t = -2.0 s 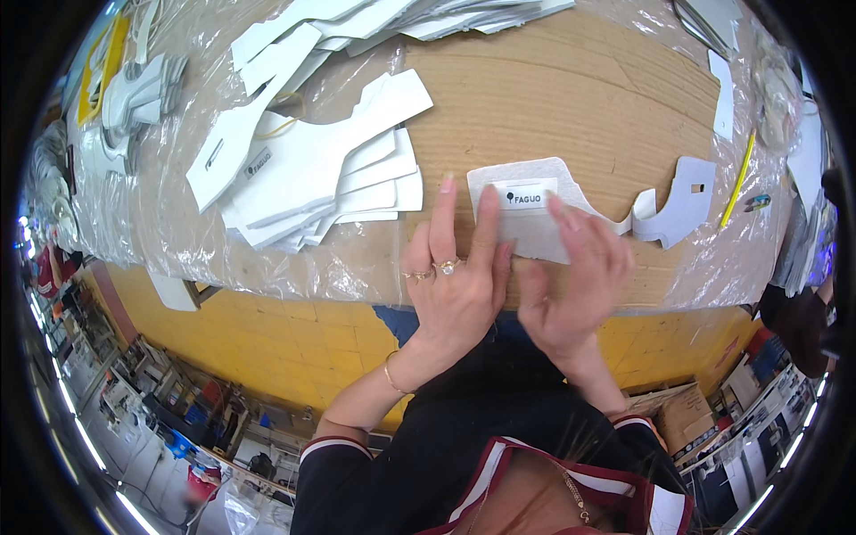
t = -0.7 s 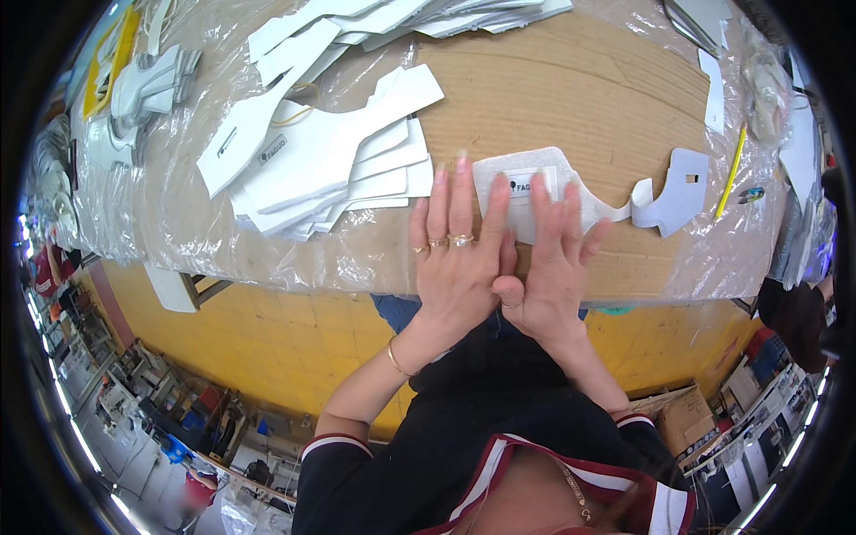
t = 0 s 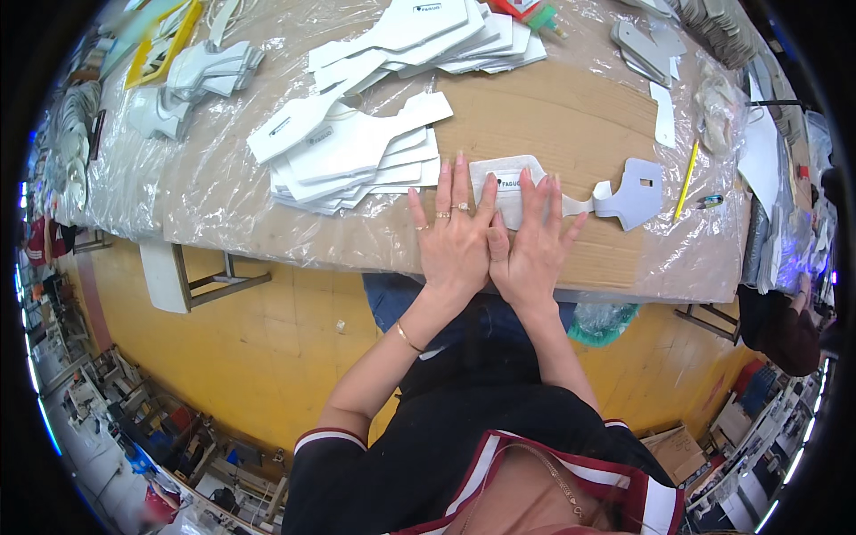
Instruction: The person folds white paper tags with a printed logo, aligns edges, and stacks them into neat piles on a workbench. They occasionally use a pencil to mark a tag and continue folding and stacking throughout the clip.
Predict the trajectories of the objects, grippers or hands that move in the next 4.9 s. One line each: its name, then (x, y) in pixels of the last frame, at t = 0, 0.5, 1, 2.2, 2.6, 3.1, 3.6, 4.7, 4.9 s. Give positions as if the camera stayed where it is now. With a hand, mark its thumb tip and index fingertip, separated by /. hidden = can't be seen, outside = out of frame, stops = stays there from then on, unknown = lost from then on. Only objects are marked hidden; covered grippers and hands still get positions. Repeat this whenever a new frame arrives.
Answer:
white fabric backing piece with logo label: (516, 189) (516, 189) (514, 191) (496, 207) (518, 215) (514, 212) (548, 201) (551, 211) (551, 211)
white cut piece with slot window: (634, 195) (634, 195) (620, 177) (696, 225) (590, 276) (536, 339) (540, 308) (493, 318) (537, 280)
left hand: (493, 216)/(492, 181) (493, 207)/(483, 167) (516, 250)/(508, 206) (565, 265)/(561, 208) (577, 303)/(589, 269) (519, 339)/(543, 331) (525, 303)/(544, 292) (502, 297)/(528, 250) (529, 260)/(531, 238)
right hand: (488, 222)/(534, 175) (525, 222)/(593, 189) (631, 186)/(683, 178) (724, 224)/(742, 222) (561, 342)/(571, 307) (575, 232)/(579, 214) (602, 202)/(625, 178) (656, 215)/(665, 195) (587, 298)/(590, 264)

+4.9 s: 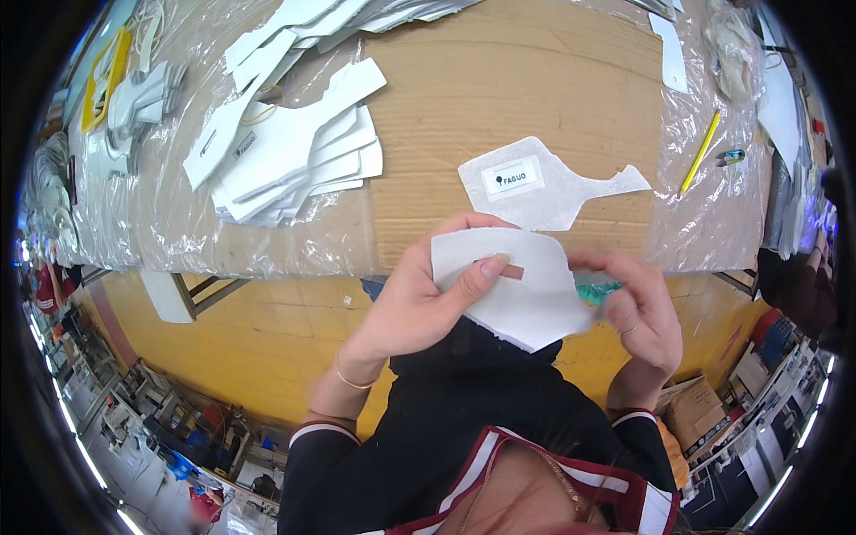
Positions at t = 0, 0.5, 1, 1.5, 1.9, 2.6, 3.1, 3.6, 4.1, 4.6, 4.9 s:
white cut piece with slot window: (515, 285) (536, 227) (525, 194) stops
left hand: (501, 264)/(508, 227) (507, 230)/(503, 209) (492, 210)/(476, 195) (489, 205)/(475, 203) (492, 210)/(473, 200) (487, 199)/(468, 194) (491, 200)/(468, 195) (493, 204)/(468, 196) (494, 202)/(470, 192) (484, 194)/(467, 192) (484, 189)/(468, 192)
right hand: (583, 299)/(587, 253) (574, 230)/(594, 210) (559, 186)/(574, 175) (558, 188)/(576, 178) (556, 186)/(575, 179) stops

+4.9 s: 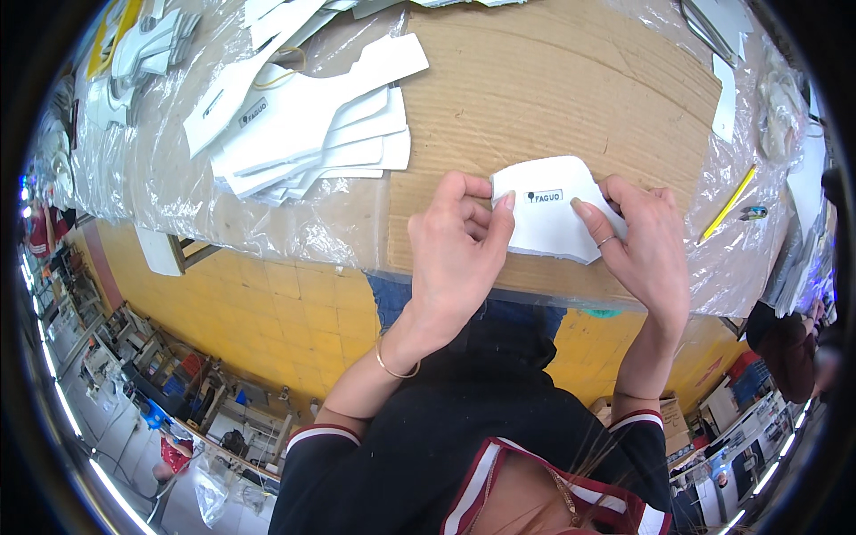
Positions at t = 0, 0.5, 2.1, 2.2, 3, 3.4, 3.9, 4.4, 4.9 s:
left hand: (510, 198)/(492, 198) (506, 215)/(481, 192) (478, 235)/(520, 204) (475, 237)/(520, 207) (480, 237)/(521, 199) (513, 238)/(512, 188) (508, 236)/(509, 187) (461, 225)/(463, 191) (504, 253)/(506, 237)
right hand: (582, 204)/(604, 207) (584, 207)/(602, 204) (568, 199)/(598, 205) (569, 196)/(599, 200) (558, 172)/(591, 178) (574, 194)/(605, 182) (599, 212)/(640, 210) (516, 260)/(527, 241) (544, 250)/(565, 220)

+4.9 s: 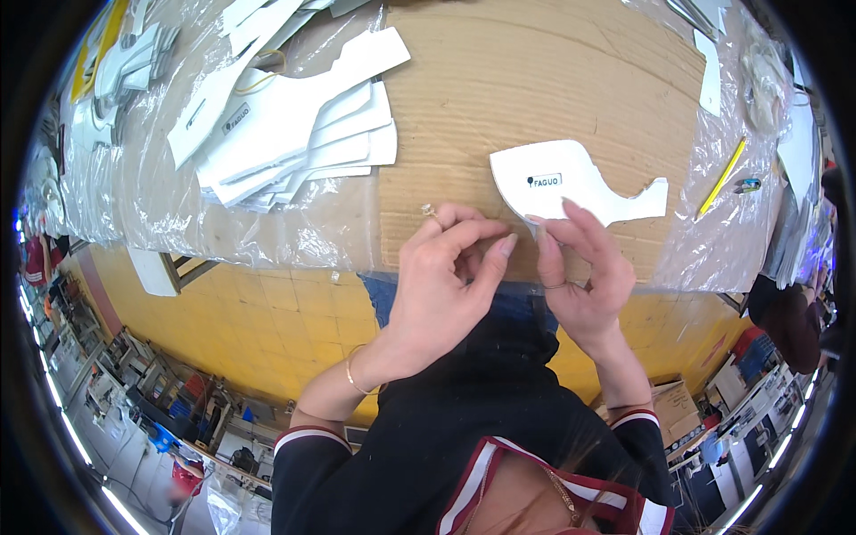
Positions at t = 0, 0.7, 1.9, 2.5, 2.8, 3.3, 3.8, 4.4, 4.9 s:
white cut piece with slot window: (554, 187) (555, 186) (547, 193) (541, 194) (541, 194) (540, 193) (546, 192) (533, 188) (556, 209)
left hand: (501, 244)/(502, 227) (514, 243)/(516, 230) (473, 230)/(484, 214) (467, 240)/(478, 224) (464, 243)/(478, 222) (460, 245)/(476, 223) (471, 233)/(509, 191) (548, 268)/(567, 199) (544, 265)/(572, 208)
right hand: (542, 237)/(560, 203) (536, 243)/(582, 200) (516, 254)/(545, 247) (512, 252)/(510, 226) (514, 252)/(512, 227) (514, 250)/(511, 227) (513, 249)/(510, 228) (643, 210)/(665, 200) (669, 235)/(680, 215)

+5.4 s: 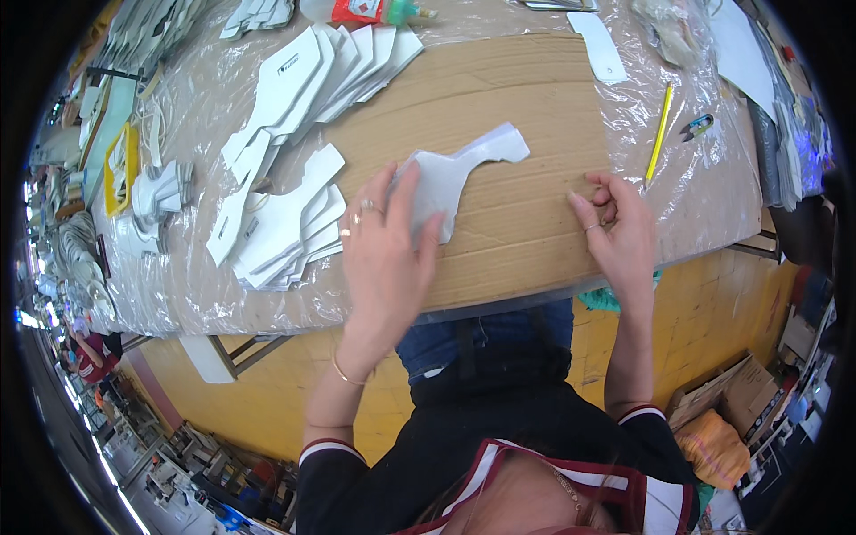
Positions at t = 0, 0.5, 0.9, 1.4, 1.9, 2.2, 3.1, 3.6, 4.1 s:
white fabric backing piece with logo label: (435, 187) (417, 179) (396, 172) (379, 176) (378, 165) (396, 168) (407, 164) stops
left hand: (441, 223)/(412, 169) (481, 240)/(417, 183) (484, 242)/(422, 187) (489, 241)/(423, 185) (494, 247)/(434, 187) (493, 245)/(436, 184) (481, 229)/(444, 165) (488, 274)/(451, 195) (487, 274)/(457, 199)
right hand: (578, 197)/(593, 183) (522, 149)/(543, 149) (462, 225)/(470, 213) (522, 123)/(537, 93) (502, 112)/(517, 83) (514, 123)/(532, 105) (445, 228)/(451, 163) (505, 169)/(530, 111) (489, 230)/(504, 163)

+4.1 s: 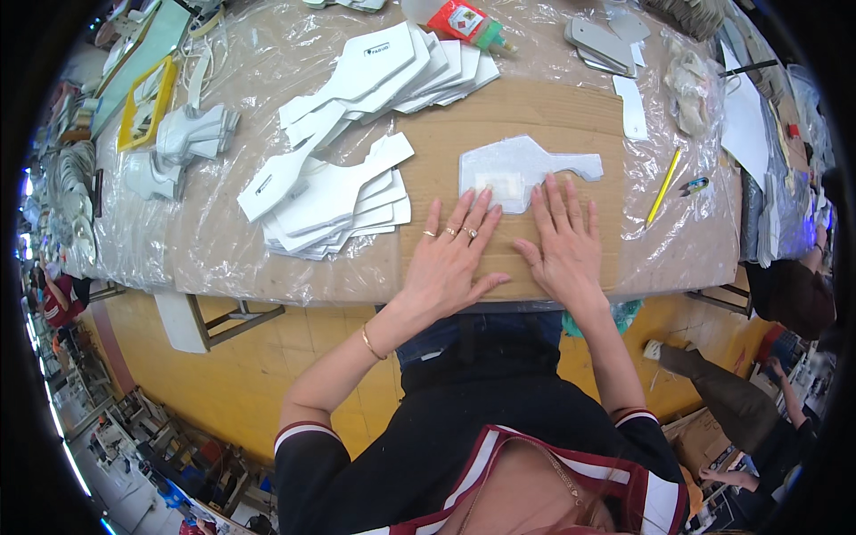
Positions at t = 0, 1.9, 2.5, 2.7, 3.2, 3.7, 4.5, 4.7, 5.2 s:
white fabric backing piece with logo label: (511, 170) (588, 280) (598, 286) (597, 288) (599, 290) (604, 285) (596, 265) (538, 181) (514, 172)
white cut piece with slot window: (511, 167) (589, 280) (597, 286) (595, 288) (598, 290) (601, 285) (598, 266) (541, 181) (514, 172)
small thread snips: (694, 186) (611, 278) (609, 291) (608, 291) (607, 288) (611, 286) (657, 219) (659, 212) (656, 219)
left hand: (507, 277)/(495, 209) (578, 281)/(580, 275) (587, 291)/(586, 287) (586, 292)/(585, 289) (588, 297)/(585, 296) (596, 294)/(588, 298) (565, 299)/(589, 297) (477, 273)/(507, 262) (510, 237)/(509, 194)
right hand: (515, 240)/(537, 187) (626, 278)/(601, 266) (616, 286)/(601, 301) (611, 286)/(601, 304) (607, 286)/(600, 302) (609, 280)/(604, 293) (648, 212)/(660, 208) (630, 217)/(651, 200) (514, 168)/(512, 152)

